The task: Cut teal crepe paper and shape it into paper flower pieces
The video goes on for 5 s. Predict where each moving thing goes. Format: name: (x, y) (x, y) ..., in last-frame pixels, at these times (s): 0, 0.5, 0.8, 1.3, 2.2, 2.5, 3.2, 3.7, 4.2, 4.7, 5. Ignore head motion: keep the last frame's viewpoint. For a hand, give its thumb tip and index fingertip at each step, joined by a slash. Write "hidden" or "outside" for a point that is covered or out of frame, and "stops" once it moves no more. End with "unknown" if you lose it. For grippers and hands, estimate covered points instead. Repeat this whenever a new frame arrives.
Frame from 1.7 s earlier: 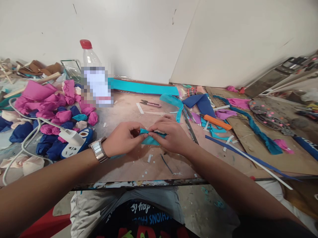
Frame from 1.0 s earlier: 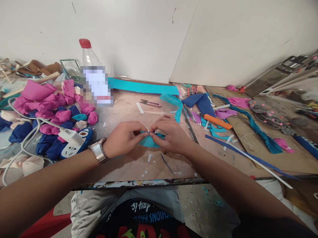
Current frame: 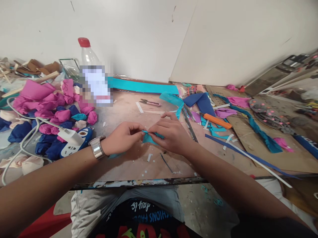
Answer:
teal crepe paper strip: (150, 138) (150, 138) (150, 139) (150, 138) (150, 138) (149, 136) (146, 131) (150, 132) (150, 133) (148, 134) (147, 134)
left hand: (147, 134)/(147, 138) (147, 131)/(146, 135) (146, 131)/(146, 133) (146, 133)/(145, 136) (146, 131)/(146, 135) (145, 128)/(143, 132) (146, 121)/(139, 130) (145, 127)/(143, 134) (143, 127)/(142, 134) stops
right hand: (150, 132)/(150, 135) (150, 131)/(149, 133) (150, 131)/(150, 133) (150, 131)/(150, 132) (150, 131)/(150, 134) (150, 129)/(150, 131) (145, 125)/(144, 127) (142, 132)/(145, 129) (143, 133)/(146, 132) (142, 135)/(144, 133) (144, 133)/(143, 132)

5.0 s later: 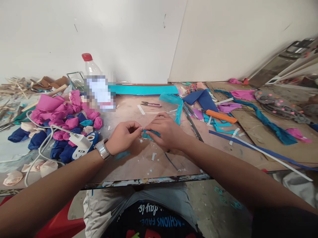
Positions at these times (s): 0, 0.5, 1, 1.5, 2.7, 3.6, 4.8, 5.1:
left hand: (145, 128)/(142, 134) (147, 133)/(144, 136) (147, 132)/(144, 135) (146, 130)/(142, 132) (146, 130)/(143, 134) (144, 131)/(142, 133) (143, 130)/(144, 128) (144, 130)/(144, 130)

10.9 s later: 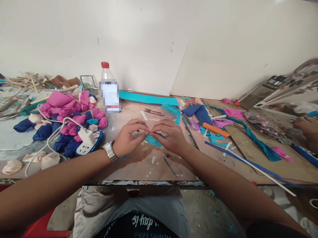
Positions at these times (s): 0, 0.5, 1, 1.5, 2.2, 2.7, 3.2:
left hand: (148, 132)/(150, 133) (149, 131)/(151, 130) (146, 131)/(148, 125) (147, 133)/(148, 126) (142, 134)/(148, 127) (149, 131)/(149, 130) (149, 131)/(151, 132)

